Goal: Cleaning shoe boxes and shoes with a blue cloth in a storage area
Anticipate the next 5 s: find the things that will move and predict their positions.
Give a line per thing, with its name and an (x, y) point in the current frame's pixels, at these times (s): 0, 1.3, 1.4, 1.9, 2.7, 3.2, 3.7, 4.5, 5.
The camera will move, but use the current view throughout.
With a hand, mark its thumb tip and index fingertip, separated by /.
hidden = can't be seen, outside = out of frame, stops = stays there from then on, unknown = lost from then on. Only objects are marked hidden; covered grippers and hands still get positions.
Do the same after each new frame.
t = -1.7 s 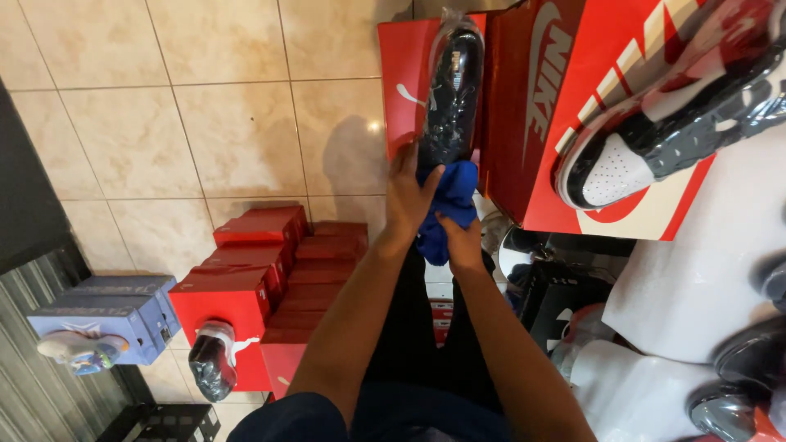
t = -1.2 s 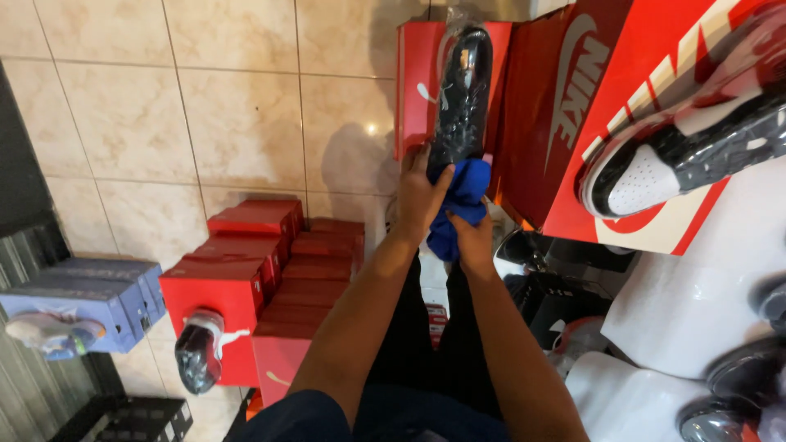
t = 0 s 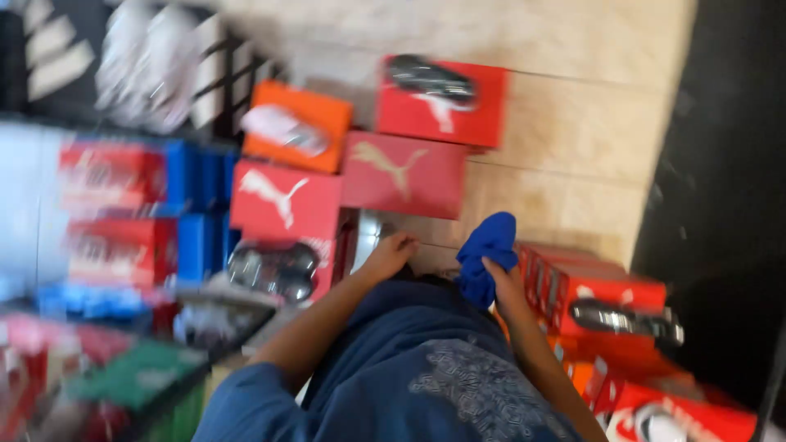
blue cloth: (486, 255) (327, 236) (325, 234) (313, 239) (467, 221) (408, 157) (421, 146) (408, 129) (464, 147)
red Puma shoe box with white logo: (286, 201) (241, 191) (242, 187) (230, 178) (389, 144) (371, 131) (354, 139) (396, 135) (408, 135)
left hand: (415, 250)/(415, 245) (252, 201)/(234, 201) (251, 202)/(239, 203) (225, 202)/(224, 204) (363, 167)/(348, 171) (349, 161)/(350, 155) (349, 161)/(352, 157) (359, 167)/(351, 158) (360, 163)/(350, 158)
right hand: (477, 262)/(491, 250) (329, 223)/(332, 222) (329, 220)/(331, 220) (316, 231)/(325, 217) (468, 208)/(481, 195) (397, 190)/(396, 177) (400, 188)/(391, 154) (392, 147)/(394, 124) (452, 142)/(458, 144)

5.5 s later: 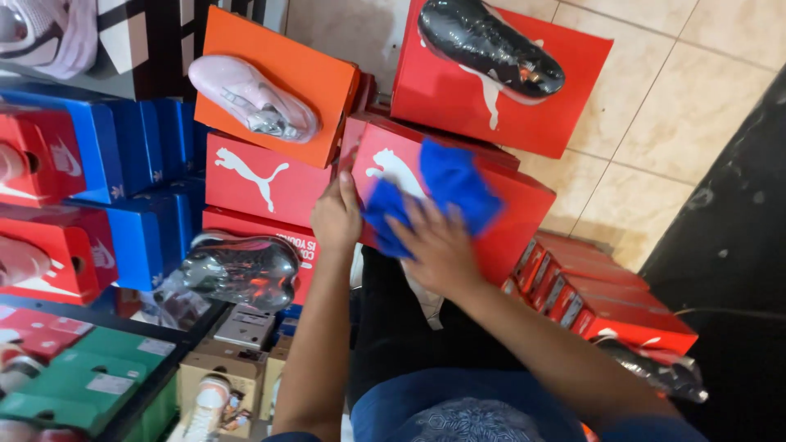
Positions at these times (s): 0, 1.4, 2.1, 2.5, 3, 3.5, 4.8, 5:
blue cloth: (432, 196) (483, 327) (342, 188) (351, 135) (388, 250) (384, 241) (474, 76) (575, 104)
red Puma shoe box with white logo: (442, 203) (440, 205) (428, 205) (428, 196) (426, 203) (432, 205) (480, 137) (473, 142)
left hand: (346, 179)/(348, 172) (359, 178)/(348, 158) (367, 237)/(343, 201) (361, 137)/(365, 134) (413, 260)/(408, 255) (401, 250)/(394, 242) (523, 132)/(539, 99) (566, 156)/(581, 131)
right hand: (402, 252)/(390, 212) (512, 317)/(498, 312) (457, 236)/(478, 190) (461, 222)/(485, 174) (460, 222)/(487, 173) (460, 225)/(489, 174) (612, 157)/(605, 126) (587, 174)/(595, 138)

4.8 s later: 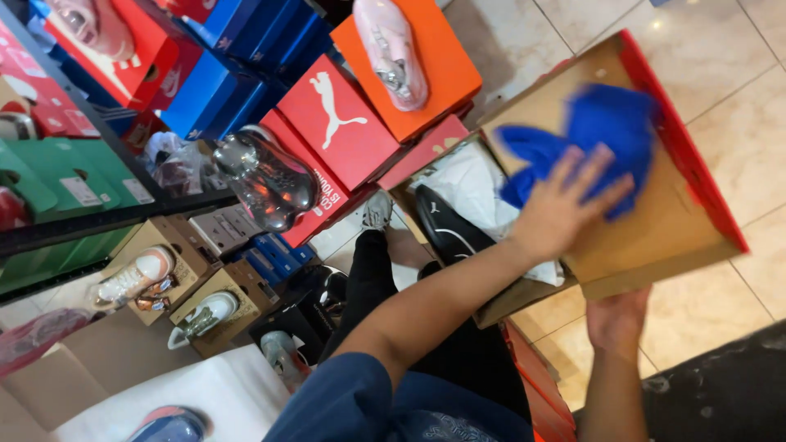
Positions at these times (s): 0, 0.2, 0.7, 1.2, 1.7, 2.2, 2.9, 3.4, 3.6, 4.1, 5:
blue cloth: (587, 145) (639, 220) (637, 179) (643, 215) (623, 201) (371, 264) (381, 220) (550, 357) (561, 338) (504, 313) (611, 355)
red Puma shoe box with white logo: (540, 203) (533, 201) (524, 205) (521, 207) (512, 206) (491, 253) (472, 248) (633, 369) (619, 348) (546, 326) (562, 335)
left hand: (592, 212)/(628, 191) (604, 257)/(631, 244) (619, 225)/(645, 202) (621, 245)/(635, 238) (604, 236)/(624, 225) (380, 235)/(380, 247) (430, 209)/(415, 199) (583, 343)/(576, 324) (589, 326)/(580, 317) (525, 306)/(518, 300) (617, 343)/(613, 349)
right hand: (636, 283)/(645, 256) (608, 284)/(632, 260) (592, 287)/(616, 261) (598, 290)/(621, 262) (593, 297)/(617, 271) (585, 356)/(607, 325) (533, 300)/(557, 295) (719, 426)/(723, 424) (678, 395)/(681, 395) (589, 356)/(594, 356) (606, 377)/(608, 352)

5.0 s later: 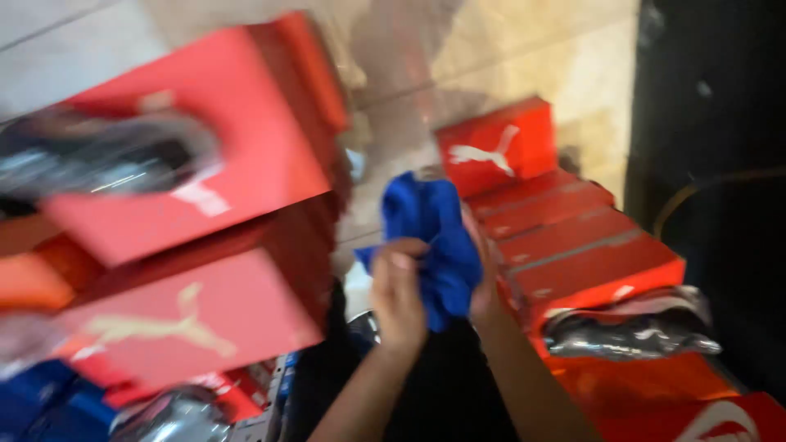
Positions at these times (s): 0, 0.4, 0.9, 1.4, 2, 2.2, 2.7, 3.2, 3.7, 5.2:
blue cloth: (430, 246) outside (209, 350) (192, 365) (311, 413) (312, 379) (85, 382) (75, 382) (138, 332) (108, 361)
red Puma shoe box with white logo: (89, 365) (89, 365) (118, 331) (84, 361) (72, 419) (117, 374) (109, 373) (62, 403) (115, 375) (108, 383)
left hand: (394, 257)/(415, 248) outside (97, 337)/(78, 338) (47, 379)/(38, 371) outside (25, 406)/(16, 404) (35, 397)/(66, 364) (35, 403)/(63, 363) (64, 376)/(74, 350) (19, 407)/(73, 360)
right hand: (460, 264)/(448, 220) outside/(204, 434) (187, 337)/(203, 320) (172, 348)/(181, 339) (297, 390)/(300, 377) (291, 367)/(306, 330) (120, 411)/(42, 395) (115, 402)/(43, 374) (120, 363)/(121, 287) (154, 386)/(66, 372)

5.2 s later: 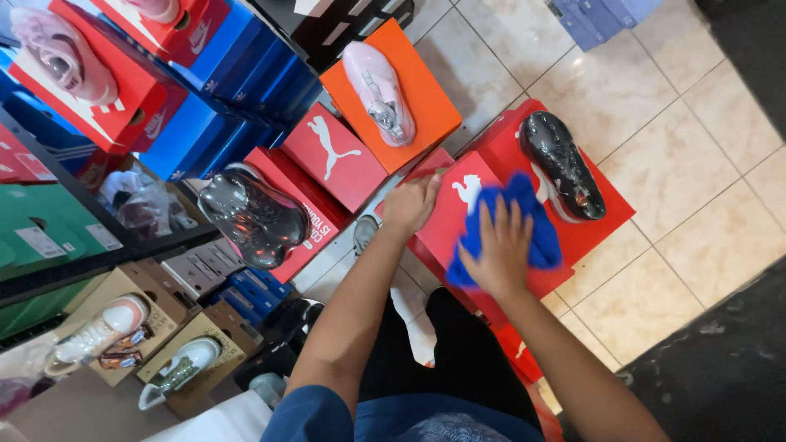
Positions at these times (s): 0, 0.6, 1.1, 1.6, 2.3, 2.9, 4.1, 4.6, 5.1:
blue cloth: (506, 231) (489, 203) (482, 198) (549, 273) (541, 267) (554, 281) (420, 265) (426, 241) (468, 276)
red Puma shoe box with white logo: (481, 231) (490, 234) (495, 237) (495, 235) (492, 234) (505, 242) (493, 255) (496, 245) (490, 241)
left hand: (438, 182)/(435, 185) (429, 177)/(433, 188) (425, 177)/(427, 190) (448, 193)/(437, 190) (457, 191)/(436, 185) (457, 191)/(436, 186) (435, 259)/(410, 252) (418, 222)/(401, 222) (445, 254)/(435, 257)
right hand: (460, 248)/(481, 206) (450, 211)/(480, 172) (440, 211)/(465, 171) (502, 279)/(530, 244) (501, 265)/(539, 235) (559, 264)/(580, 262) (502, 266)/(544, 209) (502, 259)/(541, 206) (497, 259)/(538, 209)

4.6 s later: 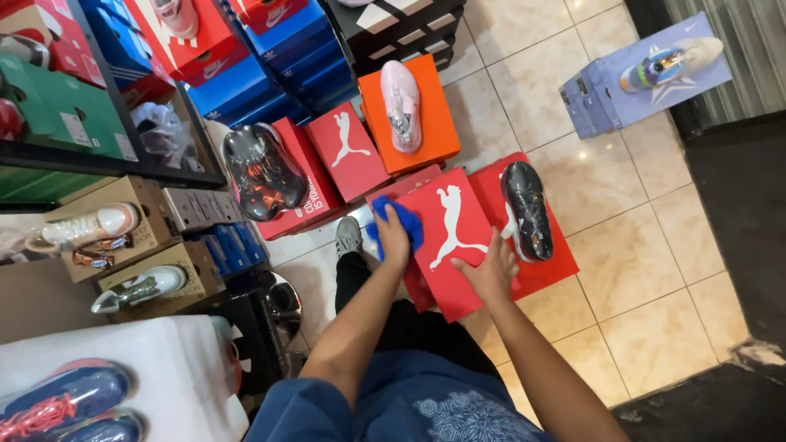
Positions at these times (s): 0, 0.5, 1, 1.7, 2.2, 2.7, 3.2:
blue cloth: (395, 226) (422, 270) (428, 243) (404, 183) (385, 194) (431, 309) (466, 303)
left hand: (394, 206)/(381, 206) (408, 243)/(399, 248) (458, 271)/(469, 248) (431, 179)/(425, 183) (406, 187)/(401, 183) (429, 283)/(420, 285) (476, 270)/(476, 258)
right hand: (452, 260)/(494, 227) (448, 259)/(492, 229) (458, 267)/(491, 232) (444, 260)/(490, 233) (442, 260)/(488, 234) (446, 257)/(493, 229) (454, 310)/(486, 266)

